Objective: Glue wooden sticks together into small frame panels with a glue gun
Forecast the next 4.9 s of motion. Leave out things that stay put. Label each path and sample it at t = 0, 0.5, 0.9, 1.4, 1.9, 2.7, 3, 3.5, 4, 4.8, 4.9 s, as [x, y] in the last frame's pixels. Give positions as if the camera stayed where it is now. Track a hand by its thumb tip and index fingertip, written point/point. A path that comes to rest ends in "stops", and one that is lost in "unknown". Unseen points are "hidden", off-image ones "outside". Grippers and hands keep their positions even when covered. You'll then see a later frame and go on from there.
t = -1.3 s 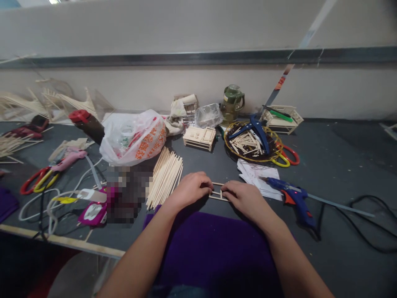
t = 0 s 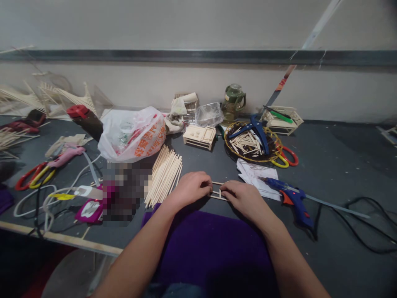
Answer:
small rectangular wooden stick frame: [220, 191] [220, 191] [220, 192] [222, 192] [228, 193] [222, 193] [222, 193] [222, 193] [228, 193] [221, 192] [222, 191]
left hand: [210, 188]/[211, 191] [210, 189]/[211, 189] [209, 190]/[211, 191] [209, 189]/[211, 190] [213, 187]/[214, 187] [216, 196]/[218, 188] [216, 195]/[218, 188] [216, 195]/[218, 189] [212, 190]/[215, 184] [211, 196]/[214, 184] [211, 195]/[214, 184]
right hand: [224, 192]/[221, 193] [224, 192]/[221, 193] [224, 192]/[221, 193] [228, 189]/[223, 190] [238, 180]/[234, 179] [227, 198]/[228, 201] [228, 197]/[227, 200] [227, 199]/[226, 198] [244, 184]/[245, 186] [226, 194]/[219, 191] [224, 194]/[218, 191]

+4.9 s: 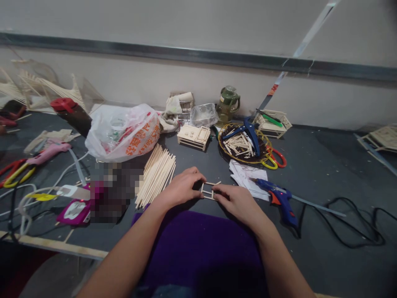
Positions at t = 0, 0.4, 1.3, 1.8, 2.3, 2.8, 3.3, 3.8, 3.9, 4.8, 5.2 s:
small rectangular wooden stick frame: [214, 192] [213, 195] [213, 195] [213, 193] [213, 194] [214, 194] [221, 196] [216, 194] [216, 194] [212, 194] [213, 194]
left hand: [203, 197]/[206, 185] [204, 195]/[207, 190] [205, 200]/[208, 196] [206, 200]/[209, 195] [208, 201]/[208, 196] [203, 188]/[206, 187] [204, 187]/[205, 186] [197, 169]/[197, 167] [198, 169]/[198, 167] [206, 200]/[205, 195] [206, 199]/[205, 195]
right hand: [216, 196]/[210, 193] [213, 205]/[208, 193] [214, 202]/[213, 196] [218, 196]/[212, 195] [217, 196]/[213, 195] [219, 193]/[215, 193] [230, 183]/[226, 183] [219, 194]/[215, 194] [218, 193]/[216, 195] [215, 197]/[212, 193] [217, 194]/[212, 192]

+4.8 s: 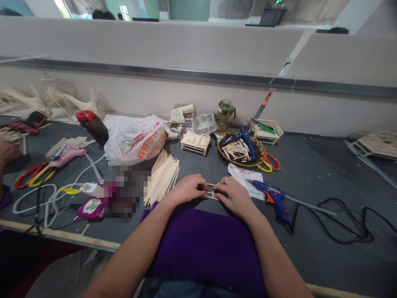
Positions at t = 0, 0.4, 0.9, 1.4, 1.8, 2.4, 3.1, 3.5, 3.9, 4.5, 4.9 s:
left hand: [208, 197]/[207, 193] [208, 196]/[207, 193] [195, 165]/[199, 161] [206, 169]/[209, 166] [210, 180]/[209, 181] [207, 183]/[208, 186] [208, 182]/[207, 186] [208, 183]/[207, 185] [207, 182]/[207, 185] [210, 184]/[210, 185] [214, 188]/[216, 188]
right hand: [216, 195]/[213, 191] [217, 192]/[213, 190] [238, 176]/[235, 177] [227, 185]/[224, 187] [224, 184]/[223, 187] [228, 186]/[218, 183] [228, 192]/[215, 189] [225, 190]/[218, 188] [228, 189]/[215, 175] [232, 186]/[227, 187] [233, 190]/[229, 192]

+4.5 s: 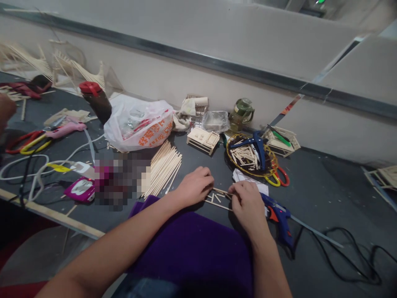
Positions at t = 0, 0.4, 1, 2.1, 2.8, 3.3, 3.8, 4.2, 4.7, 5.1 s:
short wooden stick: hidden hidden hidden hidden hidden hidden hidden [241, 186] [258, 180] [335, 205]
left hand: [212, 187]/[211, 188] [215, 193]/[217, 193] [214, 194]/[214, 195] [211, 188]/[211, 192] [212, 189]/[219, 193] [210, 178]/[214, 180] [210, 189]/[215, 191] [218, 189]/[219, 188] [210, 168]/[208, 177] [156, 135]/[157, 146]
right hand: [236, 194]/[229, 194] [236, 198]/[230, 200] [230, 198]/[232, 201] [232, 197]/[231, 200] [242, 197]/[236, 195] [232, 199]/[230, 201] [238, 194]/[235, 196] [244, 190]/[240, 187] [264, 190]/[257, 179] [336, 210]/[333, 196]

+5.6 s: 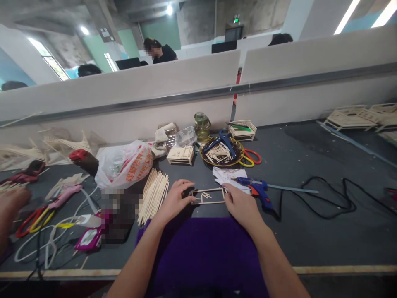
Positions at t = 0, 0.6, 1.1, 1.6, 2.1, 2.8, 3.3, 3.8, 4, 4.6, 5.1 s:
left hand: [194, 198]/[195, 186] [196, 204]/[197, 192] [195, 206]/[197, 192] [195, 206]/[196, 193] [194, 206]/[196, 191] [197, 203]/[197, 198] [195, 204]/[196, 200] [194, 209]/[195, 192] [194, 208]/[195, 193] [194, 208]/[195, 194] [193, 207]/[195, 197]
right hand: [228, 194]/[223, 187] [227, 197]/[222, 190] [227, 196]/[221, 191] [227, 197]/[222, 191] [227, 195]/[222, 189] [220, 199]/[213, 192] [220, 199]/[214, 193] [227, 198]/[225, 194] [227, 198]/[225, 193] [202, 205]/[204, 208] [202, 205]/[204, 209]

